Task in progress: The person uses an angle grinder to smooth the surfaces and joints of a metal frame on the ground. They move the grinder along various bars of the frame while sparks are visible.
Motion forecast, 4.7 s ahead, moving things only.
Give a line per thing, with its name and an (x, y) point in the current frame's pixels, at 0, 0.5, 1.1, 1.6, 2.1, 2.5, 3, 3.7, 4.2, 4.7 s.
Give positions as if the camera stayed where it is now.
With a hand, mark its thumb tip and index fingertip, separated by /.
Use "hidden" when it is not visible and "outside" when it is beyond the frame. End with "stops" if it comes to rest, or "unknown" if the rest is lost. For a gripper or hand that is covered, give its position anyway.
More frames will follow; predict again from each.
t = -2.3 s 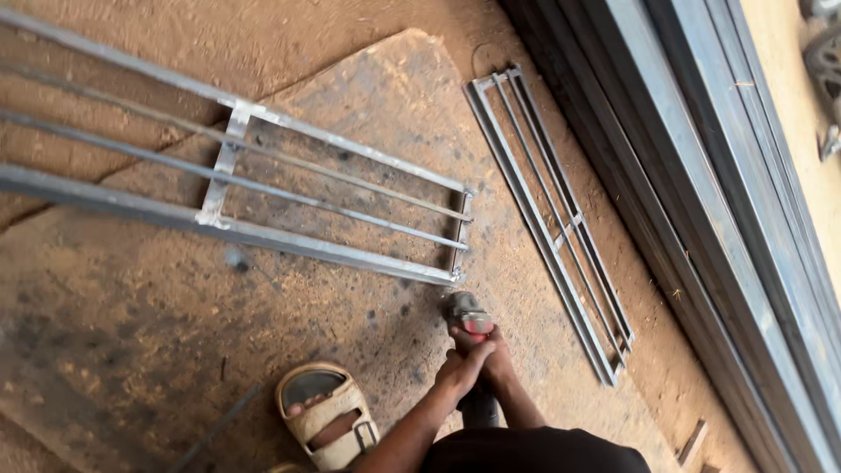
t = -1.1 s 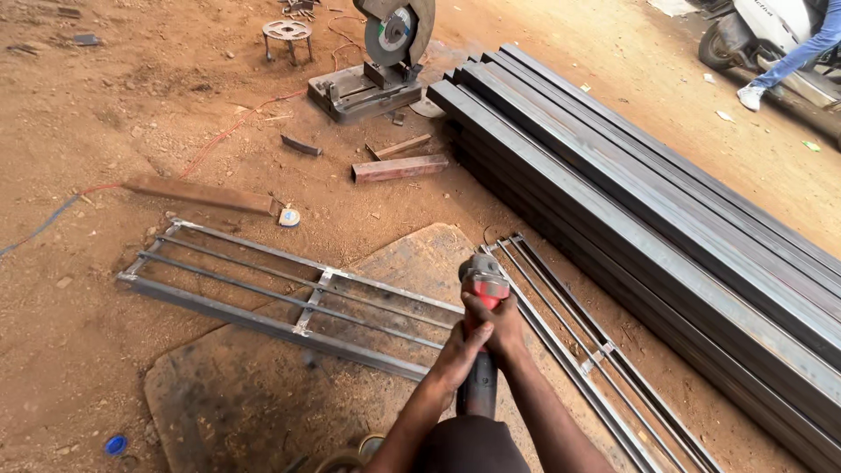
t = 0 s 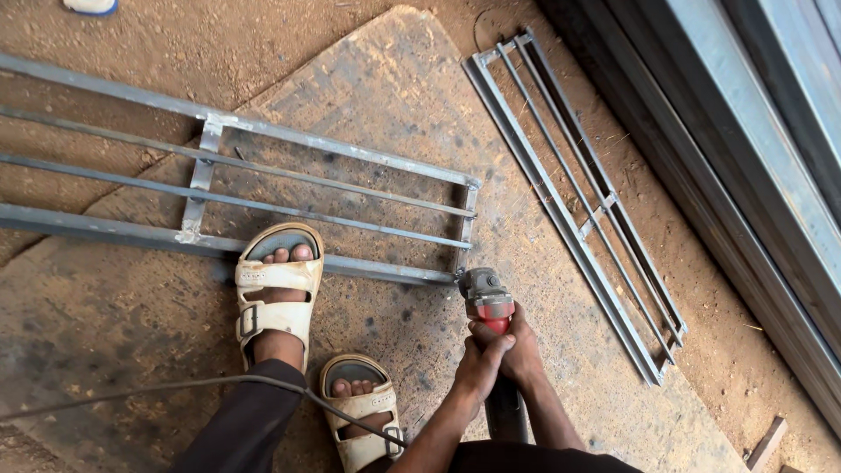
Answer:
left hand: (510, 338)/(485, 333) (504, 337)/(479, 338) (494, 333)/(488, 330) (494, 326)/(494, 328) (497, 328)/(486, 330) (500, 334)/(478, 342) (497, 333)/(495, 334) (494, 330)/(476, 337) (491, 333)/(486, 337) (497, 328)/(488, 339)

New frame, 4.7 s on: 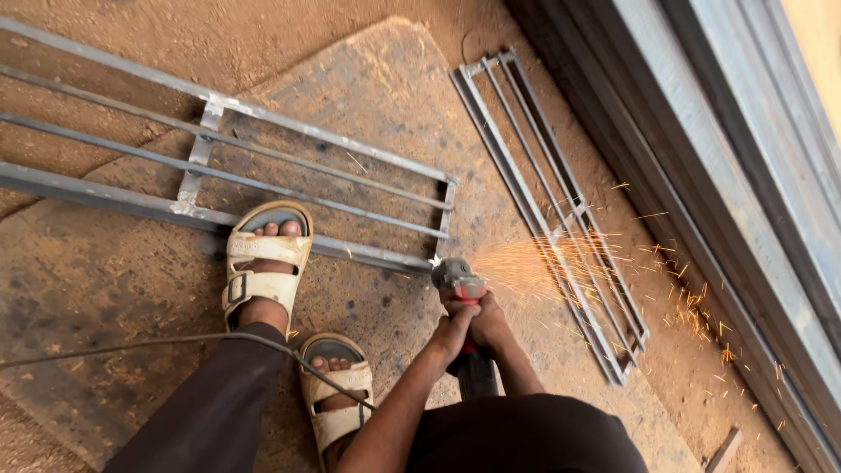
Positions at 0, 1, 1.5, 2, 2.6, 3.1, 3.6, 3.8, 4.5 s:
red and black angle grinder: (469, 322) (486, 234) (484, 224) (481, 219) (515, 273) (502, 290) (487, 291) stops
welded steel frame with bars: (201, 154) (201, 154) (201, 154) (201, 154) (180, 171) (196, 167) (183, 165) stops
left hand: (477, 309)/(469, 325) (501, 218)/(471, 230) (495, 213)/(479, 221) (491, 199)/(475, 214) (389, 275)/(371, 222) (391, 284)/(370, 262) (498, 279)/(495, 282) (496, 278)/(493, 277) (489, 274)/(488, 281)
right hand: (450, 308)/(481, 299) (470, 211)/(485, 197) (467, 210)/(483, 194) (465, 198)/(483, 190) (517, 250)/(524, 239) (496, 273)/(512, 257) (469, 278)/(490, 259) stops

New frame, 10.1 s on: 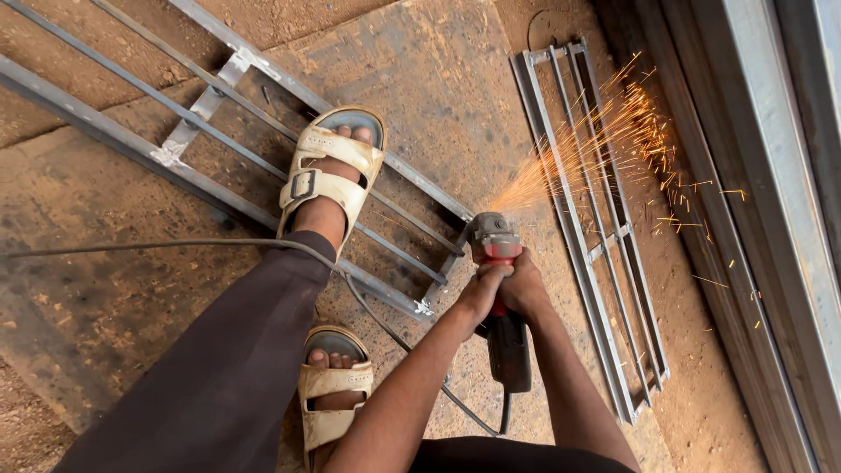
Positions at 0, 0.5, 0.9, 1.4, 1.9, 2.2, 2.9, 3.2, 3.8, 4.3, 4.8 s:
red and black angle grinder: (502, 294) (499, 293) (501, 295) (500, 297) (498, 299) (502, 308) (494, 325) (478, 315) (486, 300) (494, 289) (502, 288)
left hand: (508, 266)/(513, 268) (506, 270)/(512, 271) (510, 271)/(513, 274) (510, 272)/(512, 279) (508, 277)/(510, 280) (517, 288)/(503, 300) (521, 338)/(487, 309) (495, 333)/(462, 299) (502, 283)/(473, 291) (502, 262)/(467, 278) (515, 262)/(474, 276)
right hand: (482, 268)/(516, 255) (483, 269)/(517, 255) (483, 270)/(515, 260) (484, 272)/(515, 262) (481, 275)/(512, 263) (490, 278)/(514, 271) (482, 300)/(506, 271) (466, 297)/(481, 268) (475, 275)/(500, 260) (475, 265)/(499, 251) (488, 263)/(508, 253)

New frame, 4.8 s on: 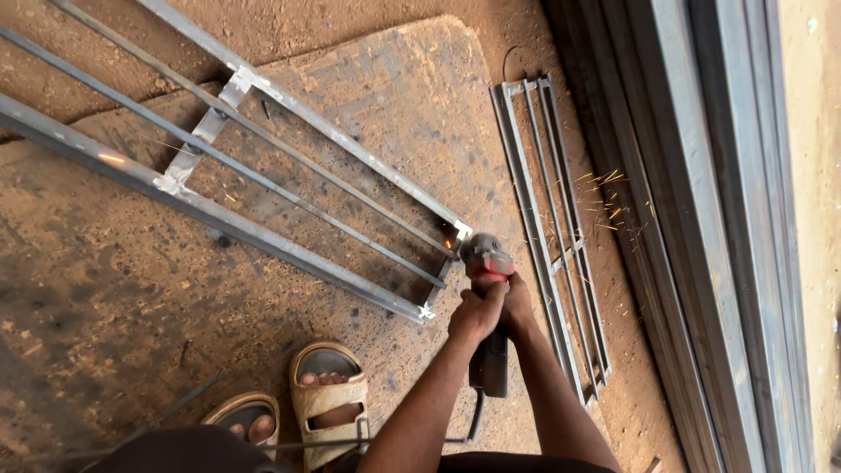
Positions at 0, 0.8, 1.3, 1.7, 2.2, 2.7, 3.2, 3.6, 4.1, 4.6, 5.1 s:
red and black angle grinder: (489, 307) (478, 291) (476, 288) (480, 288) (485, 296) (477, 343) (458, 362) stops
left hand: (506, 285)/(461, 294) (495, 269)/(457, 278) (492, 266)/(452, 276) (497, 263)/(452, 272) (501, 276)/(463, 281) (501, 336)/(457, 333) (488, 359)/(435, 351) (480, 364)/(434, 344) (469, 358)/(458, 357) (479, 349)/(456, 368) (480, 352)/(437, 357)
right hand: (477, 283)/(493, 272) (467, 267)/(483, 256) (464, 265)/(487, 254) (468, 264)/(491, 253) (478, 273)/(481, 265) (485, 317)/(483, 304) (455, 336)/(465, 319) (450, 350)/(466, 331) (443, 347)/(465, 329) (455, 345)/(456, 333) (450, 349)/(453, 332)

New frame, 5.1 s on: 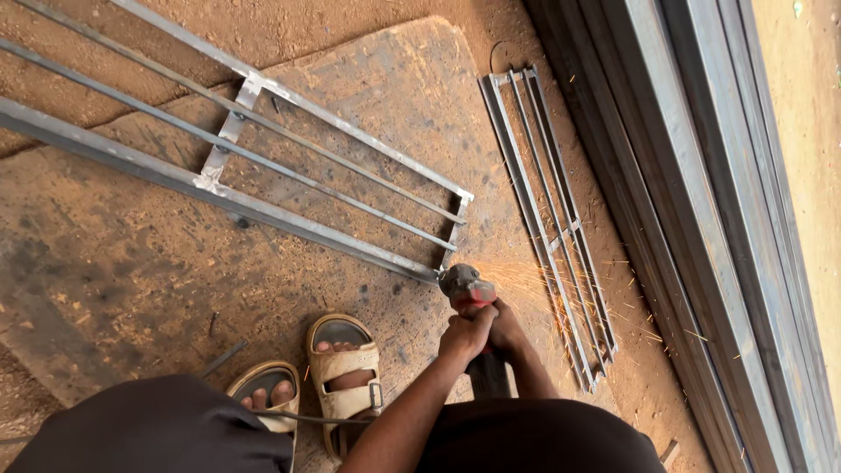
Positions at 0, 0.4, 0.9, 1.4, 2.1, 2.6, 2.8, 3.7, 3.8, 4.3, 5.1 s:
red and black angle grinder: (480, 325) (475, 323) (521, 337) (536, 341) (496, 327) (477, 343) (490, 335) (476, 335) stops
welded steel frame with bars: (230, 130) (230, 130) (230, 130) (230, 130) (230, 130) (230, 130) (265, 114) (264, 81) (289, 78) (324, 111) (284, 107)
left hand: (495, 310)/(457, 324) (490, 311)/(457, 319) (509, 391)/(523, 349) (504, 401)/(507, 373) (476, 395)/(464, 335) (440, 171)/(413, 172) (344, 175)/(343, 169) (344, 185)/(349, 143) (381, 174)/(373, 133) (427, 178)/(403, 145) (409, 119)/(371, 95)
right hand: (468, 313)/(471, 301) (463, 310)/(473, 296) (515, 320)/(516, 312) (544, 325)/(535, 318) (487, 318)/(474, 321) (476, 327)/(477, 347) (486, 322)/(490, 331) (476, 324)/(483, 335) (476, 327)/(482, 336) (479, 323)/(490, 333) (473, 330)/(479, 343)

